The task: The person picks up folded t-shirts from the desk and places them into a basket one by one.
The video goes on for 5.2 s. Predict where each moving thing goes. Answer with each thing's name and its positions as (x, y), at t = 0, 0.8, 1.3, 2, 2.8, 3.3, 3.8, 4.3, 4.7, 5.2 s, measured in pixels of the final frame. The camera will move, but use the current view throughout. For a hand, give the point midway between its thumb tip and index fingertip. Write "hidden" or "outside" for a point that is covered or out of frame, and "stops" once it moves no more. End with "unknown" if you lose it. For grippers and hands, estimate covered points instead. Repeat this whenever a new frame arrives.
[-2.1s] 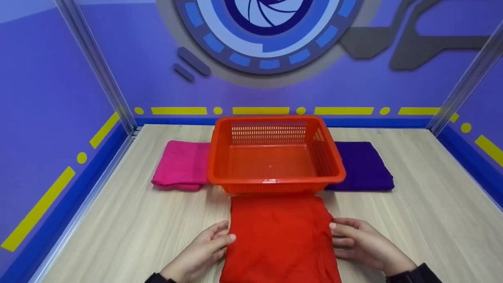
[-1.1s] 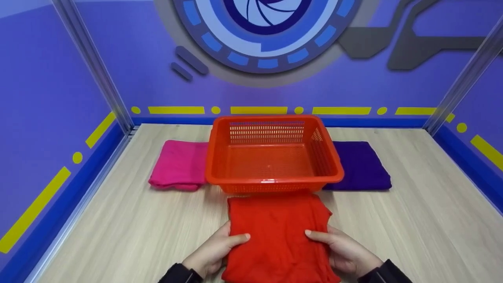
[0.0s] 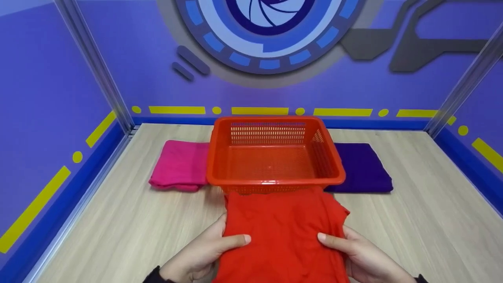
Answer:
red folded t-shirt: (283, 240) (283, 176) (278, 145) (274, 144) (271, 158) stops
left hand: (252, 225) (242, 159) (238, 133) (240, 139) (241, 154) (244, 164) (248, 165) (243, 166) (221, 181) (191, 171)
right hand: (320, 233) (320, 169) (308, 138) (300, 137) (296, 154) (301, 159) (307, 155) (297, 158) (307, 165) (333, 155)

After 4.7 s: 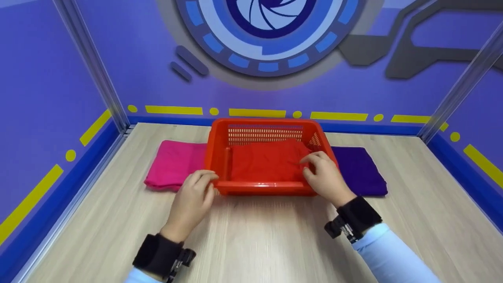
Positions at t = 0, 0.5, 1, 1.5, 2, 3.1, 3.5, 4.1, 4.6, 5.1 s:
pink folded t-shirt: (178, 164) (178, 164) (178, 164) (178, 164) (180, 164) (179, 172) (178, 181) (174, 202) (172, 224) (182, 240)
left hand: (218, 183) (188, 172) (157, 173) (166, 170) (190, 169) (200, 181) (199, 190) (195, 211) (196, 236) (207, 256)
right hand: (305, 168) (329, 159) stops

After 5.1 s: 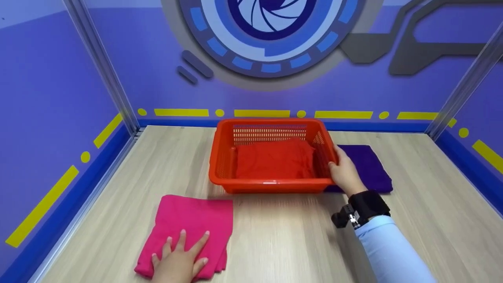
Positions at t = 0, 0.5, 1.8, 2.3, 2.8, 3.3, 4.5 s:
pink folded t-shirt: (189, 235) (202, 240) (268, 238) (281, 233) (282, 234) (281, 236) (293, 240)
left hand: (213, 251) (227, 260) (298, 252) (311, 246) (294, 241) (262, 233) (262, 239)
right hand: (336, 156) (335, 155) (335, 155) (335, 155) (336, 156) (339, 168) (309, 235)

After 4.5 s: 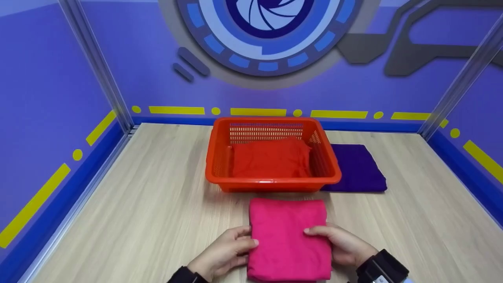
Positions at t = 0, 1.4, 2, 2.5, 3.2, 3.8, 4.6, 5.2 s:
pink folded t-shirt: (289, 239) (290, 213) (283, 164) (273, 141) (271, 147) (270, 155) stops
left hand: (259, 237) (257, 204) (250, 160) (246, 143) (250, 150) (251, 158) (244, 156) (217, 162)
right hand: (306, 233) (314, 219) (304, 178) (299, 149) (296, 150) (295, 153) (303, 152) (329, 141)

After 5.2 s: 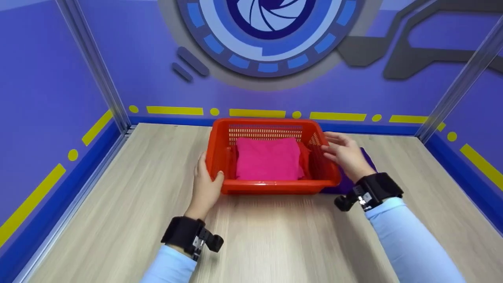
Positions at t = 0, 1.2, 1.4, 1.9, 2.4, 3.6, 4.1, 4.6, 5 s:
purple folded t-shirt: (365, 161) (357, 169) (361, 174) (372, 195) (376, 222) (305, 244) (280, 240) stops
right hand: (329, 143) (332, 176) (336, 181) (348, 200) (348, 225) (279, 255) (255, 255) (255, 255) (271, 247)

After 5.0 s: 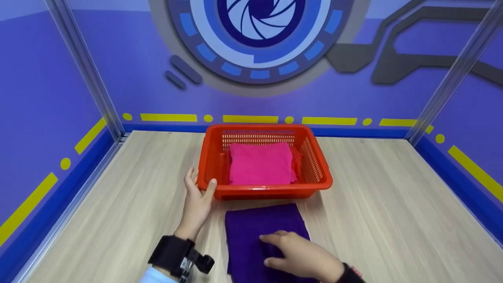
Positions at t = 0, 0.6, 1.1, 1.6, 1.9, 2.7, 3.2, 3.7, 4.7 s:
purple folded t-shirt: (270, 244) (270, 244) (270, 244) (273, 247) (272, 247) (275, 242) (274, 221) (263, 175) (258, 157)
left hand: (207, 176) (221, 222) (233, 242) (247, 242) (245, 241) (243, 230) (236, 207) (230, 168) (231, 151)
right hand: (265, 251) (307, 223) (308, 237) (300, 248) (297, 242) (307, 223) (312, 203) (305, 168) (292, 151)

